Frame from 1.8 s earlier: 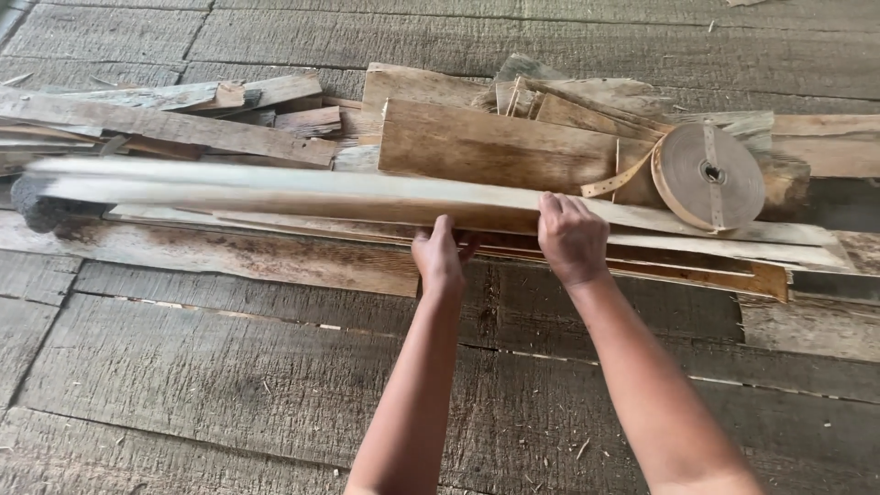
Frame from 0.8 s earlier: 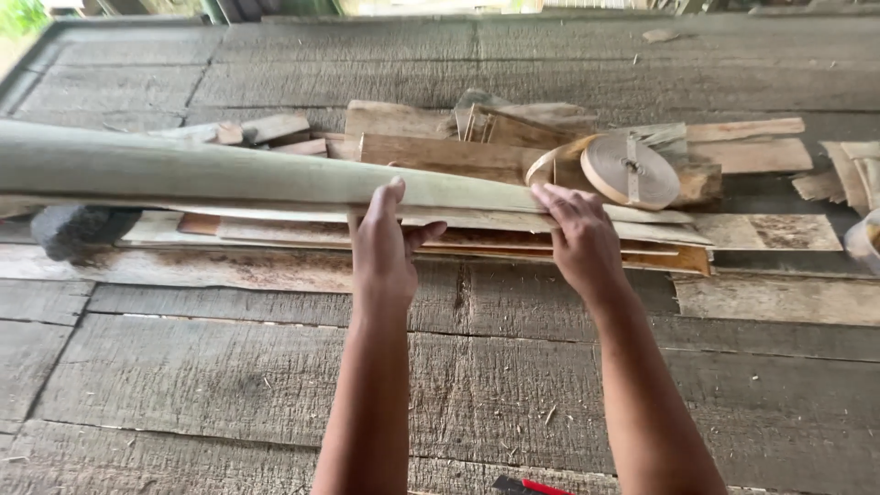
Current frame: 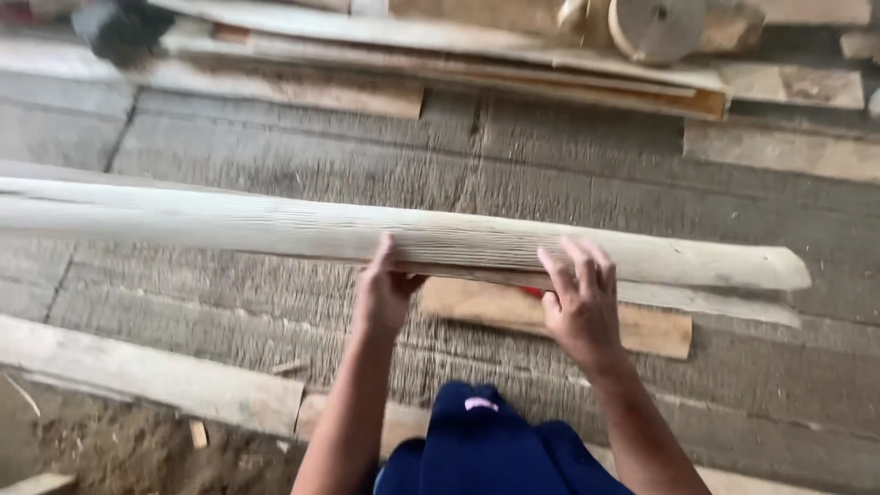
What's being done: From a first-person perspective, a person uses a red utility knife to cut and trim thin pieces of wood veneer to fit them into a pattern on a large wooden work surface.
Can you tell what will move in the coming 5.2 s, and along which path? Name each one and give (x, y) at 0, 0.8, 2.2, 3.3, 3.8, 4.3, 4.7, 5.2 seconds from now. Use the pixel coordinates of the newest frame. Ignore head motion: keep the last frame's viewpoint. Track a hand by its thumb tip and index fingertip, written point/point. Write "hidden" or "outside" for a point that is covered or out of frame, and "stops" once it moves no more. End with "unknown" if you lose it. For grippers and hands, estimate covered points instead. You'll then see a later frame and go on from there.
pale veneer strip with split end: (385, 234) (390, 308) (425, 301) stops
tan veneer strip: (461, 274) (480, 355) (562, 276) (589, 232) (626, 226) (674, 225) (641, 185) (621, 167)
red utility knife: (532, 292) (526, 271) (647, 298) (679, 244) (700, 295) (692, 261) (722, 221) (715, 202)
left hand: (392, 231)/(407, 229) (438, 335)/(442, 345) (494, 273)/(491, 286) (490, 206)/(470, 209) (511, 235)/(510, 241) (533, 221)/(532, 230) (506, 181)/(500, 189) (534, 175)/(520, 147)
right hand: (557, 285)/(541, 252) (537, 295)/(540, 272) (646, 336)/(650, 271) (677, 259)/(689, 249) (679, 275)/(700, 283) (672, 241)/(702, 249) (697, 211)/(720, 214) (691, 195)/(711, 197)

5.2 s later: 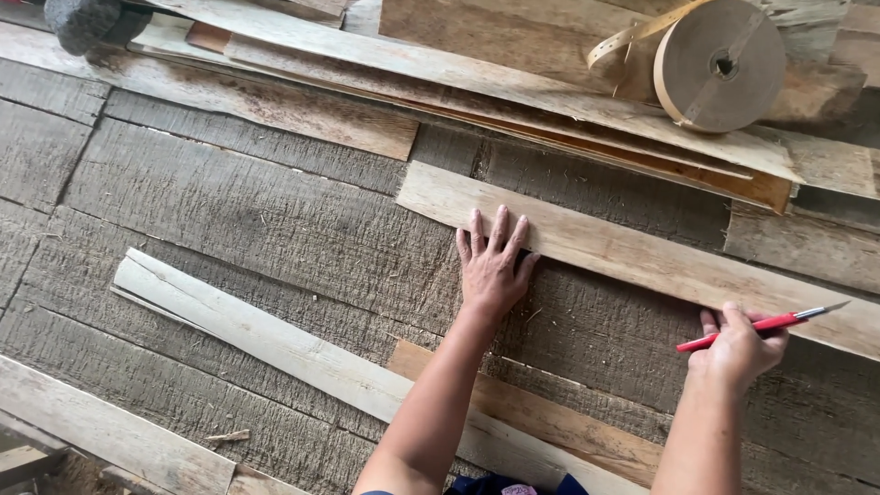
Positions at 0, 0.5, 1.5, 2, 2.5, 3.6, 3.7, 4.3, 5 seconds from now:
tan veneer strip: (646, 261) (649, 262) (722, 280) (735, 284) (723, 276) (718, 276) (718, 277) (701, 272) (702, 272)
red utility knife: (760, 326) (754, 319) (749, 311) (751, 320) (725, 285) (725, 330) (725, 334) (723, 286) (730, 280)
left hand: (537, 255)/(525, 216) (536, 255)/(522, 215) (550, 260)/(514, 215) (572, 258)/(543, 204) (698, 296)/(690, 245) (690, 299)/(690, 243) stops
right hand: (730, 307)/(756, 317) (727, 301)/(749, 312) (717, 299)/(728, 306) (742, 308)/(744, 309) (716, 301)/(737, 261) (711, 357)/(725, 316) (724, 352)/(744, 311) (716, 298)/(734, 256) (730, 291)/(727, 260)

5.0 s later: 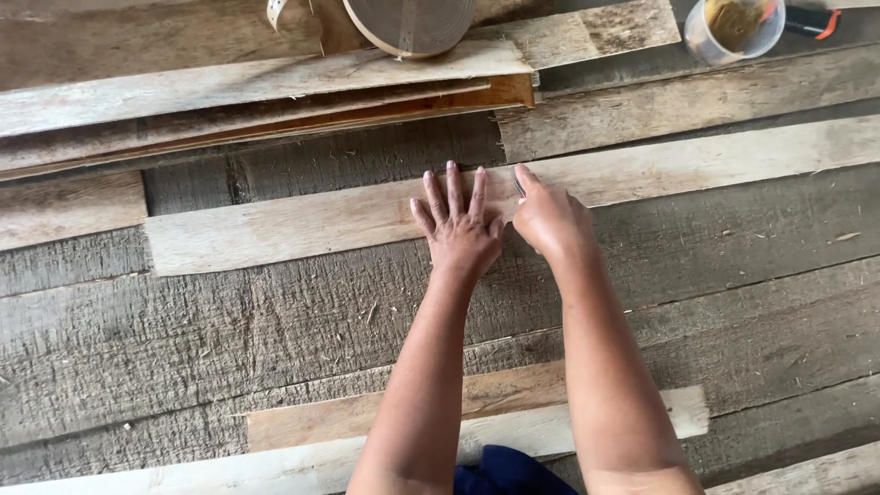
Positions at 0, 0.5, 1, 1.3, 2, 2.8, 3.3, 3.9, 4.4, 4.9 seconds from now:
tan veneer strip: (502, 194) (505, 190) (504, 194) (499, 190) (501, 195) (497, 193) (507, 192) (332, 235) (325, 372) (329, 404)
light veneer offcut: hidden hidden hidden hidden hidden hidden hidden (742, 169) (733, 160) (725, 206)
red utility knife: (521, 193) (524, 196) (526, 199) (519, 192) (520, 188) hidden hidden (487, 372) stops
left hand: (501, 224)/(480, 171) (503, 220)/(480, 171) (504, 222)/(480, 171) (503, 223)/(481, 171) (501, 225)/(480, 173) (500, 223)/(479, 171) (501, 223)/(479, 171) (468, 206)/(481, 189) (428, 304)/(441, 273) (459, 333)/(476, 289)
right hand: (525, 203)/(516, 172) (534, 257)/(531, 224) (531, 215)/(528, 171) (520, 208)/(513, 167) (522, 202)/(510, 169) (529, 220)/(514, 191) (537, 262)/(524, 224) (534, 305)/(544, 279) (502, 202)/(524, 190) (534, 278)/(526, 269)

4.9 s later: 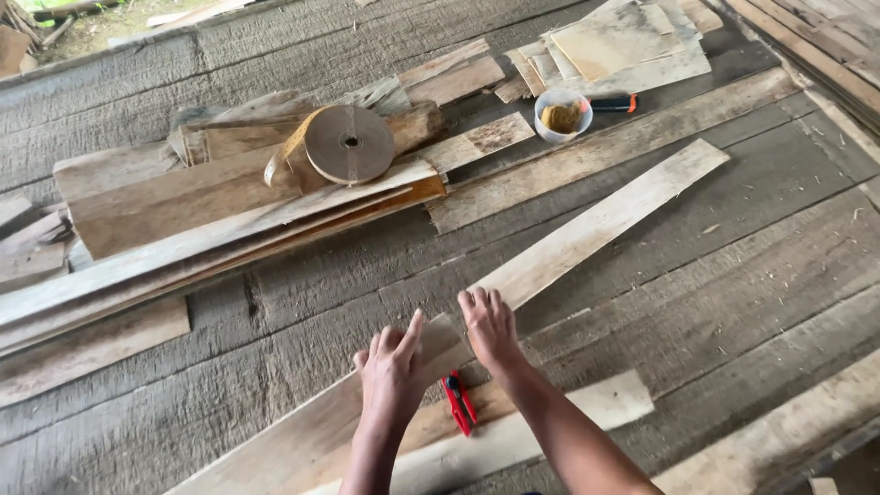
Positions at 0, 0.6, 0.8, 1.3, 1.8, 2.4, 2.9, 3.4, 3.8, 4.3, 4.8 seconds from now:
tan veneer strip: (323, 419) (429, 382) (436, 372) (395, 391) (240, 401) (289, 444) (291, 440) (293, 440) (289, 450) (214, 370) (354, 312)
light veneer offcut: (598, 227) (585, 253) stops
red utility knife: (458, 401) (458, 401) (458, 401) (458, 401) (457, 351) (451, 354) (437, 338) (450, 358) (487, 368) (510, 370) (510, 370)
left hand: (414, 350)/(420, 315) (329, 424)/(294, 387) (259, 439)/(253, 421) (277, 432)/(275, 438) (218, 414)/(225, 401) (413, 374)/(389, 342) (418, 374)/(390, 338) (418, 373)/(390, 340) (409, 373)/(379, 328) outside (247, 356)/(198, 379)
right hand: (475, 309)/(467, 303) (562, 356)/(568, 353) (576, 350)/(582, 348) (534, 376)/(536, 367) (457, 385)/(468, 354) (447, 380)/(443, 347) (433, 373)/(423, 340) (449, 401)/(437, 366) (491, 410)/(471, 374) (468, 378)/(476, 354) (480, 277)/(491, 257)

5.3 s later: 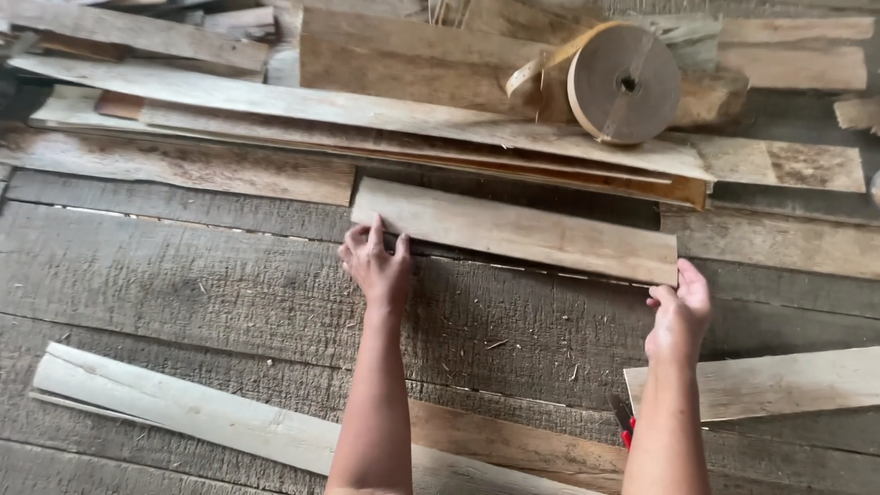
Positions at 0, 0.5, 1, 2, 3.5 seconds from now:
tan veneer strip: (516, 231) (503, 219) (509, 216) (506, 216) (440, 345)
red utility knife: (627, 429) (627, 429) (627, 429) (627, 429) (606, 328)
left hand: (405, 237)/(378, 217) (405, 235)/(380, 214) (402, 228)/(378, 210) (403, 224)/(382, 208) (599, 364)/(580, 305)
right hand: (652, 286)/(683, 262) (644, 269)/(671, 250) (644, 265)/(668, 248) (663, 257)/(678, 244) (615, 354)/(621, 319)

